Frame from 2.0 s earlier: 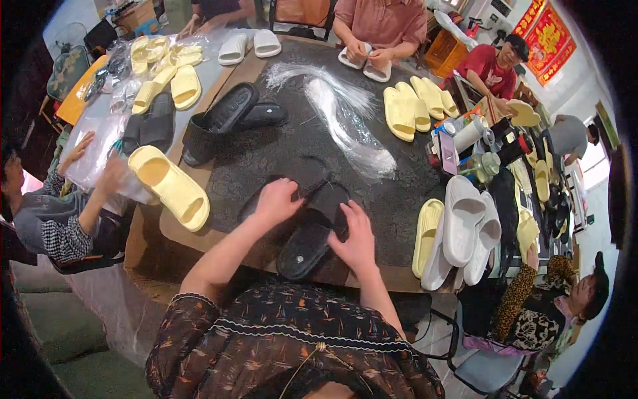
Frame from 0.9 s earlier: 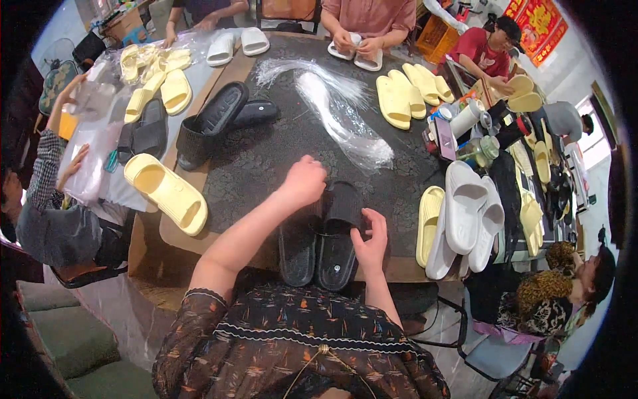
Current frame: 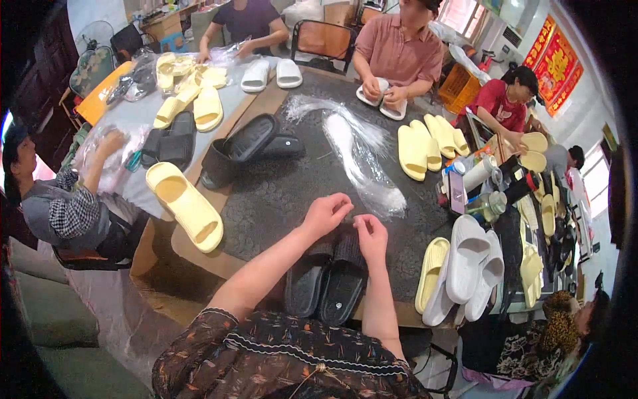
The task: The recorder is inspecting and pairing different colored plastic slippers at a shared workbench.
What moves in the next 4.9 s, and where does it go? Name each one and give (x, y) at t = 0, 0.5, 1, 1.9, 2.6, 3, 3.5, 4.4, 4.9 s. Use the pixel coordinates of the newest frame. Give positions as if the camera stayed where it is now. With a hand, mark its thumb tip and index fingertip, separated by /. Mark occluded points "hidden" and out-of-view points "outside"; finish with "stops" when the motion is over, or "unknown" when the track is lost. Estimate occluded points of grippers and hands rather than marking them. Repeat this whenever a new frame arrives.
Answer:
thin clear plastic tie: (353, 214) (346, 218) (354, 218) (361, 225) stops
left hand: (350, 207)/(347, 205) (342, 207)/(340, 205) (346, 211)/(345, 208) (357, 227)/(357, 213) (353, 217)/(355, 212) (353, 220)/(353, 217) (353, 223)/(352, 219) (352, 219)/(350, 217) (352, 216)/(349, 213)

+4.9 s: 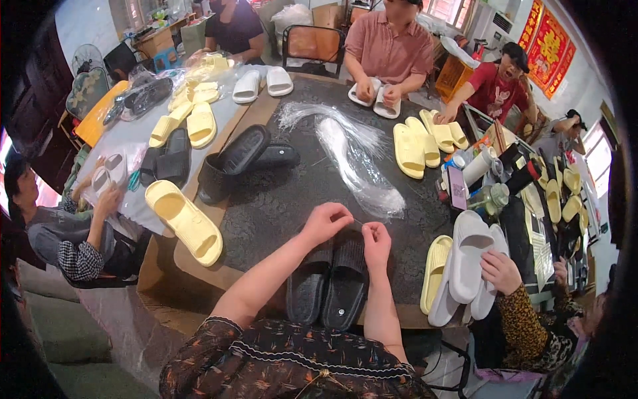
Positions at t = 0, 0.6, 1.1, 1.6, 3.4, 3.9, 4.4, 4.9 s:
black slipper: (309, 274) (309, 274) (309, 274) (309, 274) (309, 274) (309, 274) (306, 272) (393, 266)
black slipper with white sticker: (346, 280) (346, 280) (346, 280) (346, 280) (346, 280) (346, 280) (349, 276) (434, 278)
yellow slipper: (190, 230) (190, 230) (190, 230) (190, 230) (190, 230) (192, 231) (208, 240) (286, 247)
yellow slipper: (175, 212) (175, 212) (175, 212) (175, 212) (175, 212) (176, 210) (208, 208) (307, 228)
left hand: (350, 219)/(348, 216) (349, 227)/(349, 224) (348, 216)/(347, 213) (351, 212)/(349, 208) (348, 215)/(347, 207) (214, 216)/(190, 205) (225, 254)/(218, 260) (275, 268)/(265, 270)
right hand: (365, 225)/(365, 227) (360, 227)/(361, 227) (360, 225)/(360, 226) (362, 221)/(363, 221) (364, 223)/(364, 223) (362, 265)/(366, 263) (318, 277)/(341, 275) (407, 277)/(416, 285)

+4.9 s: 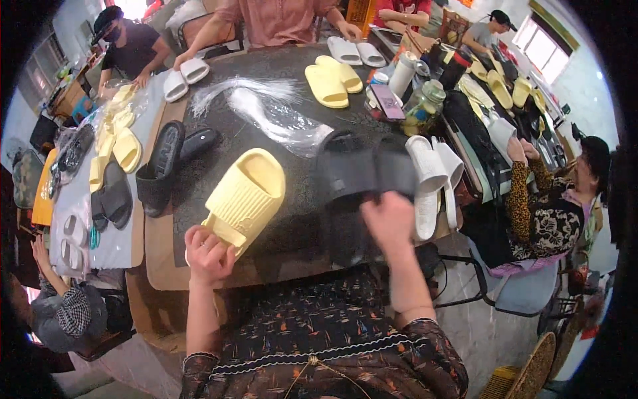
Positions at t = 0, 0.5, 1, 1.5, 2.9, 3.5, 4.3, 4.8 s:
black slipper: (345, 195) (437, 164) (427, 161) stops
black slipper with white sticker: (395, 192) (459, 156) (450, 156) stops
yellow slipper: (232, 219) (260, 231) (257, 233) (253, 230) (266, 229) stops
yellow slipper: (247, 194) (297, 228) (294, 229) (293, 232) (306, 216) stops
thin clear plastic tie: hidden hidden hidden hidden (317, 160) (359, 165) (355, 188) (350, 209)
left hand: (232, 245)/(224, 250) (261, 240)/(259, 227) (267, 232)/(237, 210) (263, 226)/(240, 206) (265, 218)/(272, 198) (261, 219)/(270, 198) (373, 333)/(382, 330) (347, 272)/(360, 244)
right hand: (368, 201)/(381, 206) (453, 148)/(463, 146) (323, 220)/(335, 184) (311, 234)/(298, 207) (319, 175)/(322, 167) (365, 171)/(366, 171) (415, 235)/(418, 234) (375, 224)/(381, 230)

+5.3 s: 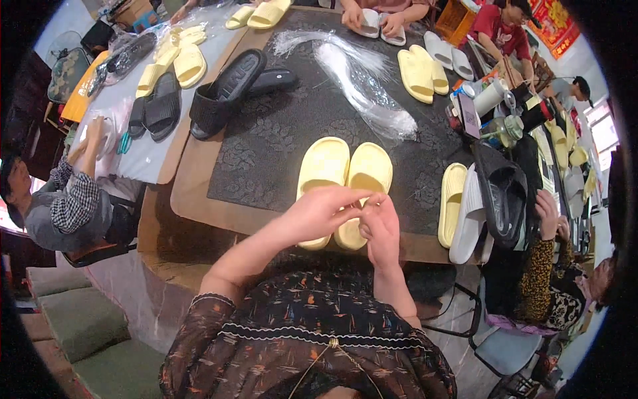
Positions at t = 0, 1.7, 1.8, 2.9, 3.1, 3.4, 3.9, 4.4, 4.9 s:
thin clear plastic tie: (364, 204) (322, 172) (322, 171) (387, 208) (382, 209) (341, 199) (356, 171) (354, 194) (352, 191)
left hand: (357, 213)/(366, 198) (312, 152)/(315, 150) (311, 151)/(315, 149) (294, 132)/(294, 134) (295, 134)/(295, 137) (297, 125)/(300, 135) (370, 144)/(364, 145) (370, 173)/(362, 172) (363, 164)/(359, 164)
right hand: (364, 210)/(368, 202) (326, 194)/(329, 195) (326, 194)/(330, 195) (424, 216)/(419, 220) (405, 211)/(402, 217) (364, 218)/(364, 224) (355, 179)/(349, 187) (350, 207)/(351, 204) (352, 205)/(350, 201)

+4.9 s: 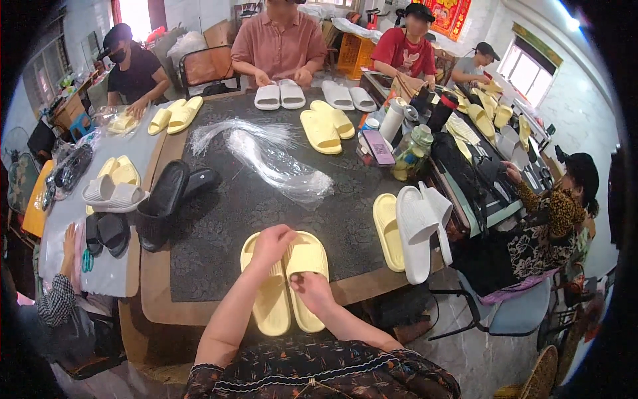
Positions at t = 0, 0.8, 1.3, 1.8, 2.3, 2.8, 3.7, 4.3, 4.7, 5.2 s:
thin clear plastic tie: (294, 259) (273, 226) (265, 232) (270, 224) (271, 224) (276, 218) (274, 221) (277, 224) stops
left hand: (294, 233)/(292, 234) (267, 217)/(272, 220) (264, 216)/(268, 222) (264, 218)/(272, 222) (266, 222)/(269, 217) (264, 214)/(273, 208) (269, 220)/(269, 214) (271, 224)/(271, 221) (270, 226)/(270, 223) (273, 229)/(273, 229)
right hand: (299, 271)/(295, 269) (281, 228)/(283, 220) (270, 232)/(270, 231) (274, 226)/(275, 228) (275, 225)/(275, 226) (280, 222)/(280, 222) (277, 225)/(278, 226) stops

